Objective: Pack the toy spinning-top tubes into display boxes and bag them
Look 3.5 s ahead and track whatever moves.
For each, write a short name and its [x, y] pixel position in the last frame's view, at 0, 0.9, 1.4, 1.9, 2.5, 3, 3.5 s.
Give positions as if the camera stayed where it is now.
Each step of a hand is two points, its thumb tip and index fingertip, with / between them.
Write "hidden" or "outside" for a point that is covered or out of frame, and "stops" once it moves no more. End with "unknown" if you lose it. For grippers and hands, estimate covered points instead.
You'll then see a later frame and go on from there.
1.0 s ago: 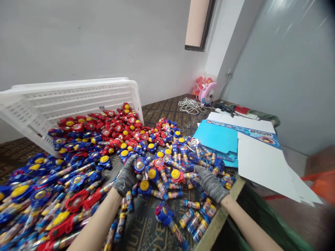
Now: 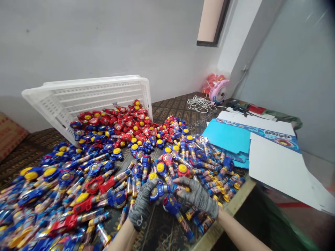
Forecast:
blue spinning-top launcher head: [157, 192] [156, 195] [155, 205] [156, 207] hidden hidden hidden
printed toy tube: [181, 189] [175, 191] [174, 207] [177, 210] hidden hidden hidden
left hand: [159, 178]/[157, 176] [159, 193]/[154, 183] [157, 196]/[156, 190] [161, 195]/[160, 196] [147, 151]/[140, 146] unknown
right hand: [179, 191]/[174, 183] [175, 196]/[171, 187] [167, 208]/[170, 212] unknown

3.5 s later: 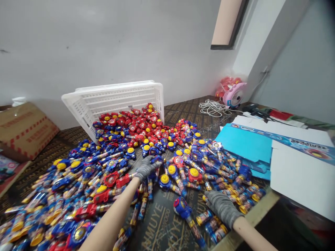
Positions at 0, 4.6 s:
right hand: [209, 199]/[205, 197] [151, 186]/[146, 181]

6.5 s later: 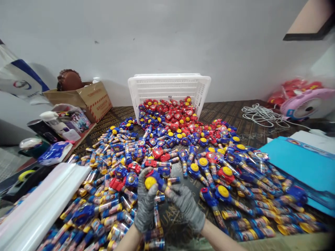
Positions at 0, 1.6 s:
left hand: [155, 182]/[151, 172] [148, 141]/[146, 135]

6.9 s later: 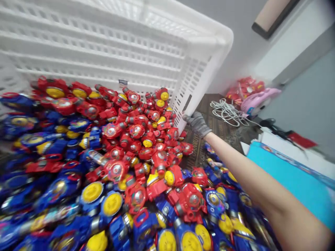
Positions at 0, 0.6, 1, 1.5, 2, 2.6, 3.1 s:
red spinning-top launcher head: hidden [186, 151] [197, 213] hidden hidden hidden hidden
right hand: [183, 114]/[184, 112] [190, 160]/[188, 150] [197, 225]/[191, 196] unknown

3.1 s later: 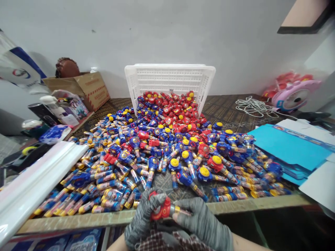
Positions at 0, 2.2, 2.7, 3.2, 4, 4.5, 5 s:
red spinning-top launcher head: [161, 208] [131, 180] [131, 180] [131, 180] [131, 180] hidden hidden
printed toy tube: [182, 211] [141, 166] [141, 166] [141, 166] [141, 166] hidden hidden
blue spinning-top launcher head: hidden hidden [164, 177] [164, 191] [155, 162] stops
printed toy tube: hidden [195, 162] [185, 175] [185, 188] [157, 168] stops
right hand: [173, 213]/[177, 222] [197, 160]/[196, 154] [181, 178]/[179, 169] [177, 191]/[184, 199] [238, 168]/[233, 166] [233, 168]/[225, 165] [238, 156]/[238, 155]

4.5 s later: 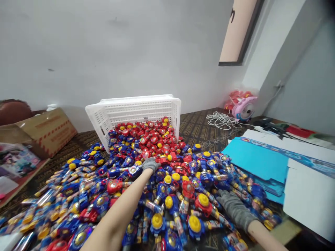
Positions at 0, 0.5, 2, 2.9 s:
red spinning-top launcher head: hidden [152, 166] [142, 242] hidden
printed toy tube: hidden [227, 199] outside hidden
left hand: [161, 163]/[156, 162] [157, 164]/[154, 164] [152, 236]/[149, 234] unknown
right hand: [222, 201]/[213, 196] [222, 195]/[221, 191] [159, 236]/outside [228, 196]/[223, 194]

